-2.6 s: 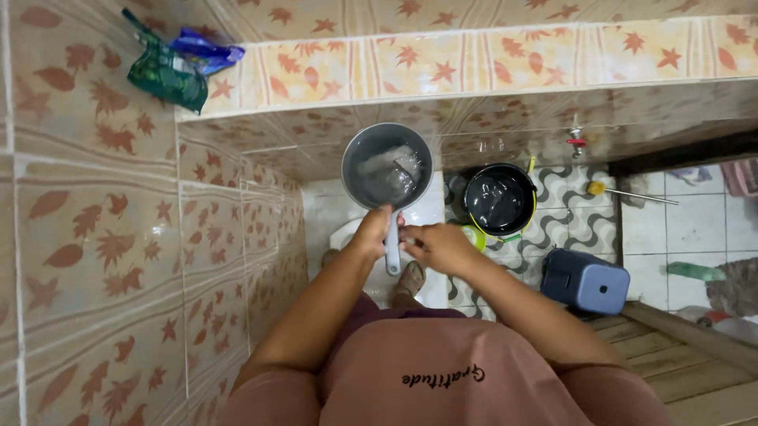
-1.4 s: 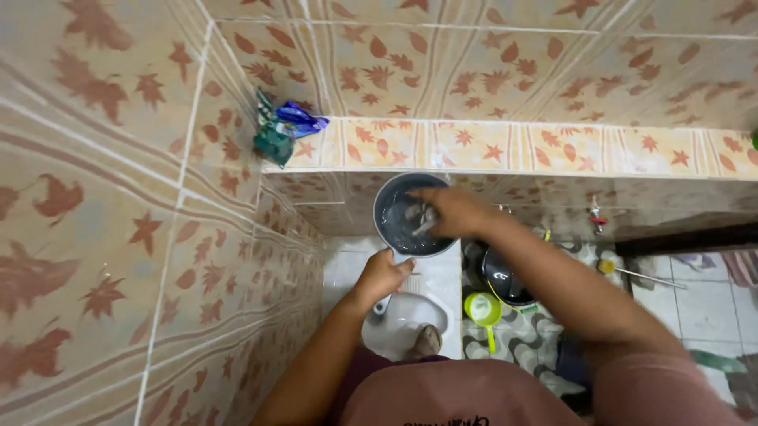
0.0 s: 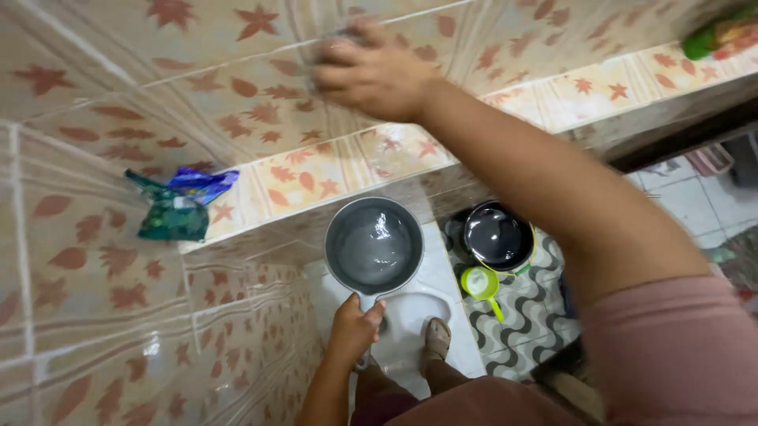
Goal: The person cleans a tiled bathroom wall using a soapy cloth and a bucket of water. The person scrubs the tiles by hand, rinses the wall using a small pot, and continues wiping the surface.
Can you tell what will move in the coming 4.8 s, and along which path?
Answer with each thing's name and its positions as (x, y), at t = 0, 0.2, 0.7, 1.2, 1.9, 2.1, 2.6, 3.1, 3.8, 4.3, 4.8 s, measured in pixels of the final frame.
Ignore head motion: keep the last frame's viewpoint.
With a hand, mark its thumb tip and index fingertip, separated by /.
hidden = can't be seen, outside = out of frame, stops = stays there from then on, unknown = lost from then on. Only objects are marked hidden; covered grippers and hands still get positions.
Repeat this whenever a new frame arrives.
gray plastic water dipper: (373, 247) (380, 246) (400, 243) (429, 242) (515, 229) (531, 223) (526, 215) (478, 234) (436, 245) (411, 245) (372, 273)
gray cleaning cloth: (335, 53) (365, 42) (543, 36) (520, 127) (495, 226) (525, 211) (651, 76) (526, 94) (586, 64) (414, 126) (451, 111)
left hand: (383, 302)/(376, 303) (389, 300)/(383, 300) (407, 298)/(400, 299) (435, 293)/(419, 293) (509, 277)/(493, 279) (525, 269)/(511, 269) (521, 262)/(507, 263) (481, 278)/(467, 279) (442, 295)/(430, 299) (421, 295)/(407, 294) (384, 327)/(366, 319)
right hand: (349, 96)/(334, 94) (375, 81)/(367, 78) (564, 43)/(553, 44) unknown

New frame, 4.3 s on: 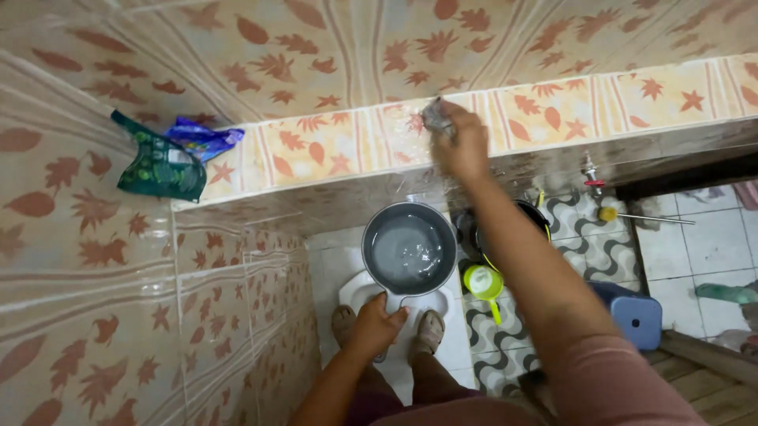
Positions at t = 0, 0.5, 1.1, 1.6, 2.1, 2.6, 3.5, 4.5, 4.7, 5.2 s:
gray plastic water dipper: (409, 250) (364, 270) (318, 277) (307, 278) (302, 278) (340, 266) (352, 266) (323, 175) (314, 164) (293, 152)
gray cleaning cloth: (437, 117) (478, 110) (269, 145) (257, 160) (217, 194) (317, 288) hidden (413, 128) (458, 51) (452, 107)
left hand: (408, 308)/(395, 300) (363, 332)/(348, 317) (318, 339)/(311, 328) (306, 340)/(296, 325) (305, 339)/(304, 330) (342, 332)/(333, 322) (350, 345)/(345, 336) (321, 254)/(319, 250) (316, 238)/(308, 235) (322, 254)/(295, 227)
right hand: (445, 133)/(454, 104) (469, 120)/(481, 100) (279, 157)/(261, 126) (279, 162)/(249, 152) (234, 200)/(206, 193) (332, 290)/(311, 281) (249, 44)/(205, 27) (421, 145)/(399, 130) (484, 67)/(459, 69) (461, 119)/(450, 106)

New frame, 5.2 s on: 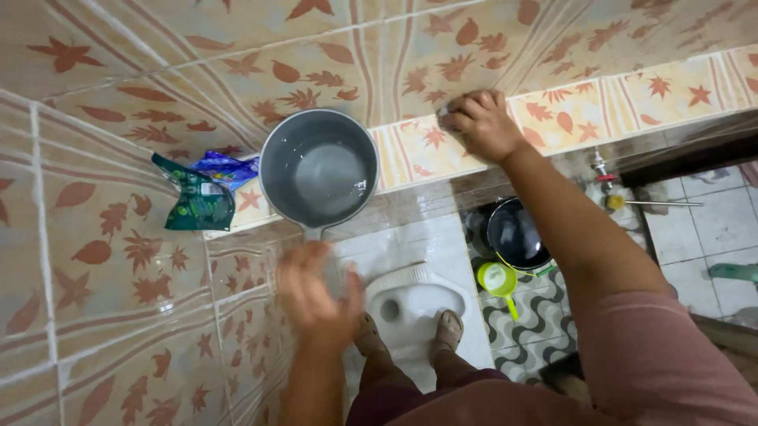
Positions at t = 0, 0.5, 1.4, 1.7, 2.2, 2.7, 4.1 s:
gray cleaning cloth: (450, 115) (463, 113) (664, 101) (623, 119) (537, 187) (552, 172) (388, 163)
left hand: (355, 263)/(331, 243) (448, 159)/(441, 132) (489, 161)/(478, 118) (497, 161)/(485, 120) (502, 160)/(489, 121) (497, 159)/(487, 116) (390, 234)/(399, 201)
right hand: (459, 124)/(447, 114) (465, 134)/(467, 107) (661, 117)/(671, 96) (603, 137)/(631, 119) (547, 180)/(553, 180) (549, 169)/(568, 171) (389, 167)/(374, 146)

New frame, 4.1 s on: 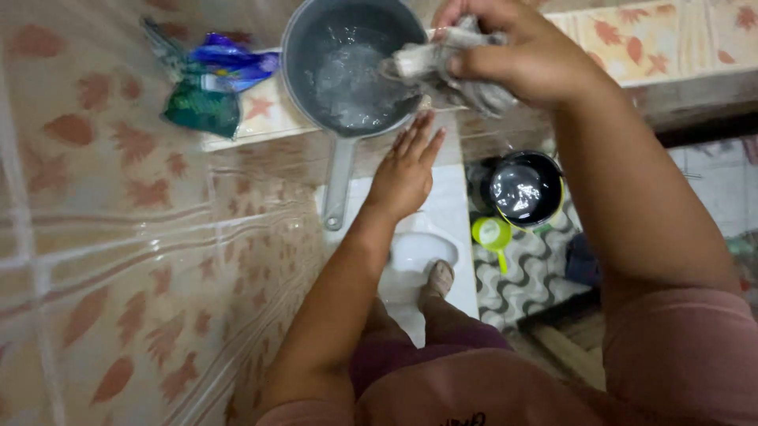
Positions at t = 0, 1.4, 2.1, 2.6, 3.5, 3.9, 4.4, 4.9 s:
gray cleaning cloth: (456, 69) (581, 116) (539, 105) (548, 115) (293, 143) (372, 125) (529, 90) (377, 65)
left hand: (425, 168)/(442, 130) (477, 113)/(493, 55) (479, 114)/(498, 49) (442, 138)/(456, 100) (355, 231)/(319, 206) (359, 224)/(323, 196) (371, 213)/(341, 174) (400, 178)/(380, 133)
right hand: (458, 73)/(442, 45) (567, 127)/(556, 122) (506, 115)/(506, 114) (536, 128)/(549, 113) (305, 159)/(286, 144) (432, 147)/(422, 140) (519, 99)/(502, 100) (391, 84)/(369, 65)

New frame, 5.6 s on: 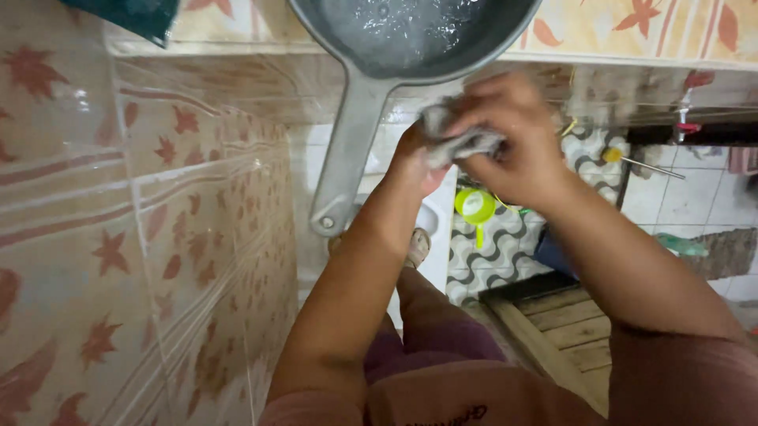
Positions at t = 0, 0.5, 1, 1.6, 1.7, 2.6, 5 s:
gray cleaning cloth: (456, 133) (399, 93) (357, 64) (277, 47) (265, 61) (263, 84) hidden
left hand: (445, 109)/(460, 102) (392, 156)/(372, 122) (367, 195)/(333, 153) (348, 195)/(309, 156) (345, 195)/(305, 157) (327, 189)/(281, 154) (365, 79)/(352, 43)
right hand: (467, 149)/(455, 131) (433, 121)/(425, 111) (367, 98)/(342, 78) (296, 89)/(266, 70) (281, 98)/(259, 87) (287, 104)/(260, 93) (680, 155)/(667, 125)

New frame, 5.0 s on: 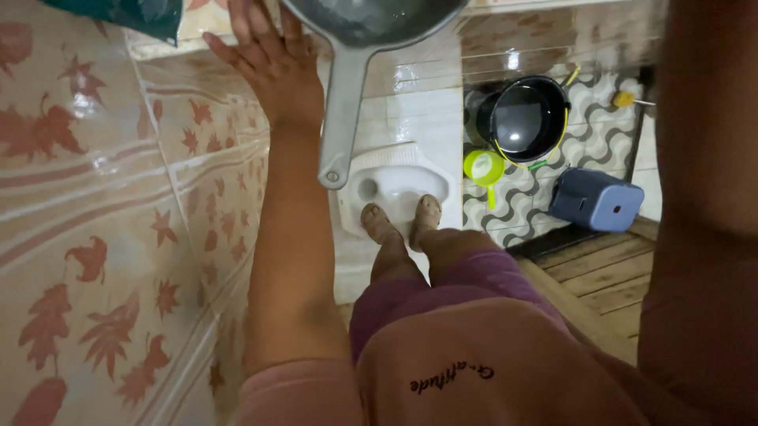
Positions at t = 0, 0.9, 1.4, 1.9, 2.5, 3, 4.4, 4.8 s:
gray cleaning cloth: hidden (469, 63) (510, 36) (479, 70) (483, 64) (510, 28) outside (400, 37)
left hand: (301, 38)/(279, 5) (280, 62)/(264, 44) (342, 71)/(330, 61) (387, 49)/(372, 45) (380, 43)/(352, 41) (438, 56)/(429, 11) (377, 112)/(341, 60) (375, 119)/(339, 69)
right hand: (561, 49)/(540, 22) (482, 76)/(476, 67) (507, 64)/(503, 57) (485, 82)/(478, 75) (500, 79)/(487, 66) (514, 59)/(510, 56) outside (408, 54)/(401, 45)

